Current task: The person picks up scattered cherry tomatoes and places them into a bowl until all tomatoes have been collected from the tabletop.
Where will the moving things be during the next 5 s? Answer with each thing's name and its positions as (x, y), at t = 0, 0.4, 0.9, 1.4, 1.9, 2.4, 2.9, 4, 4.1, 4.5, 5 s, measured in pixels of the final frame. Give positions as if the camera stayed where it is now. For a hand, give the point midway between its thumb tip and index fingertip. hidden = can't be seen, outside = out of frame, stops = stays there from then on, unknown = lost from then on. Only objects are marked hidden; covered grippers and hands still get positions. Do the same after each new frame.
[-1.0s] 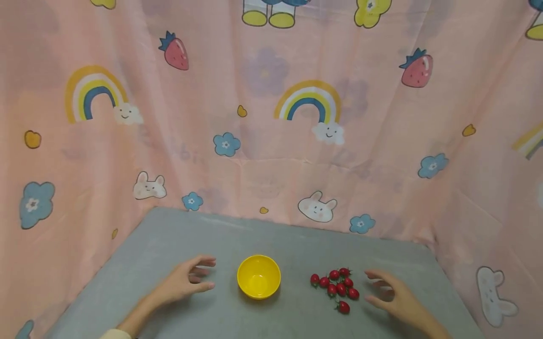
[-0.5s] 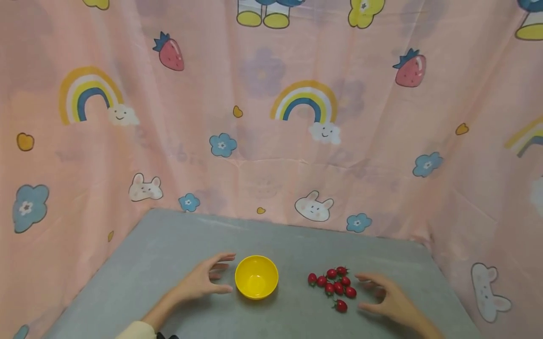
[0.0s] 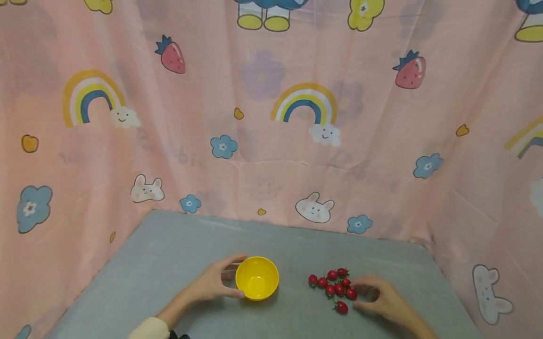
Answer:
red cherry tomato: (351, 294) (350, 293) (355, 289) (352, 278) (337, 269) (322, 266) (308, 264) (283, 268) (280, 269) (274, 274) (251, 282)
right hand: (358, 292) (355, 291) (358, 286) (357, 276) (341, 268) (329, 266) (315, 264) (290, 266) (288, 268) (281, 272) (294, 270)

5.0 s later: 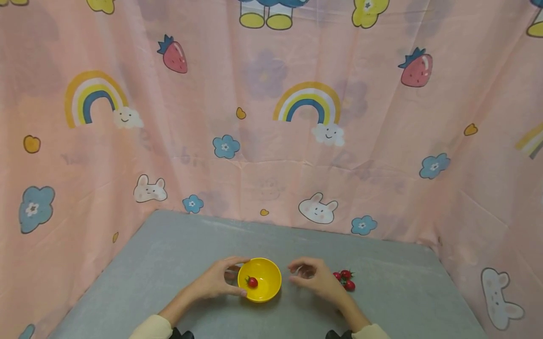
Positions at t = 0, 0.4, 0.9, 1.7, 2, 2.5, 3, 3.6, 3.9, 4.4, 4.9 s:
red cherry tomato: (345, 310) (345, 310) (345, 310) (345, 310) (345, 310) (347, 310) (349, 306) (346, 288) (341, 282) (332, 273) (316, 269)
right hand: (297, 271) (319, 267) (346, 274) (357, 299) (353, 301) (350, 308) (352, 304) (351, 286) (345, 279) (338, 272) (323, 268)

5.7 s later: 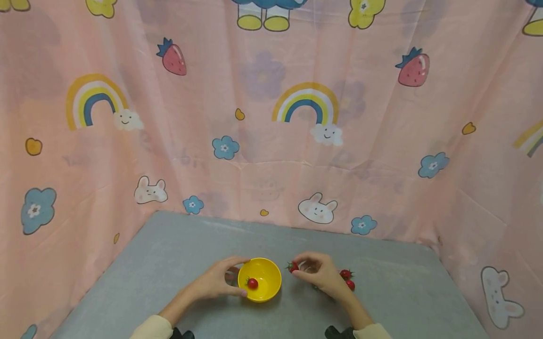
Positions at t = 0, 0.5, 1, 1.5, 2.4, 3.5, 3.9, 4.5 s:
red cherry tomato: (294, 267) (282, 270) (259, 288) stops
right hand: (300, 265) (288, 268) (285, 271) (300, 271) (355, 275) (354, 284) (354, 283) (357, 278)

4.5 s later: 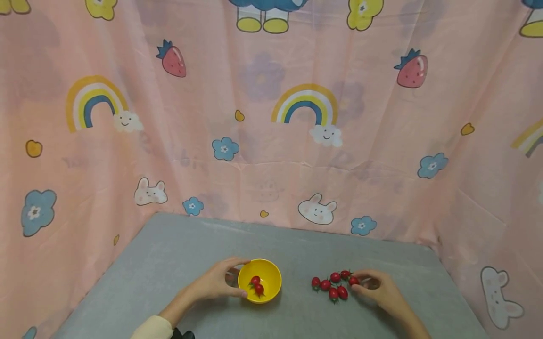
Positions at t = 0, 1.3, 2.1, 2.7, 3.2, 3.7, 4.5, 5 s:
red cherry tomato: (354, 281) (338, 271) (311, 271) (294, 272) (284, 273) (265, 288) stops
right hand: (357, 279) (343, 270) (317, 270) (301, 270) (291, 272) (289, 272) (328, 271) (355, 273)

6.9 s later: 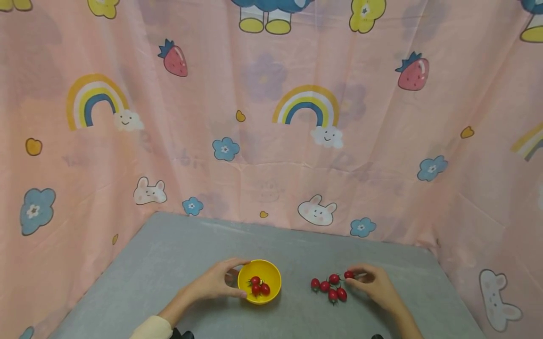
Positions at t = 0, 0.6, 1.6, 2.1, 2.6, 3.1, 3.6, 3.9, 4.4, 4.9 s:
red cherry tomato: (350, 275) (344, 271) (314, 268) (297, 268) (283, 272) (271, 286) (269, 281) stops
right hand: (353, 272) (348, 270) (319, 268) (302, 268) (289, 270) (285, 275) (303, 271) (323, 270) (349, 283) (347, 290)

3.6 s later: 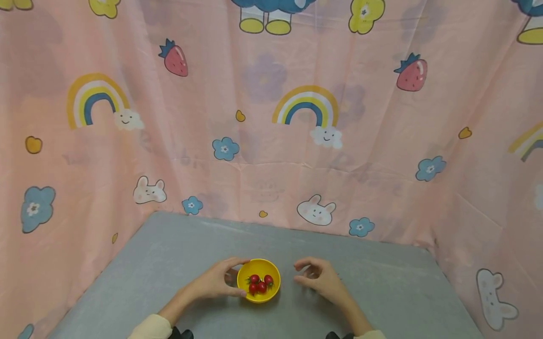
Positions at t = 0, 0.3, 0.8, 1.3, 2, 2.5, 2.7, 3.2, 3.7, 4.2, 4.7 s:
red cherry tomato: (340, 293) (340, 293) (340, 293) (341, 291) (344, 288) (346, 283) (345, 281) (338, 278) (332, 276) (321, 272) (309, 270)
right hand: (302, 270) (322, 269) (348, 282) (346, 289) (349, 285) (353, 280) (351, 278) (346, 276) (339, 275) (329, 272) (316, 269)

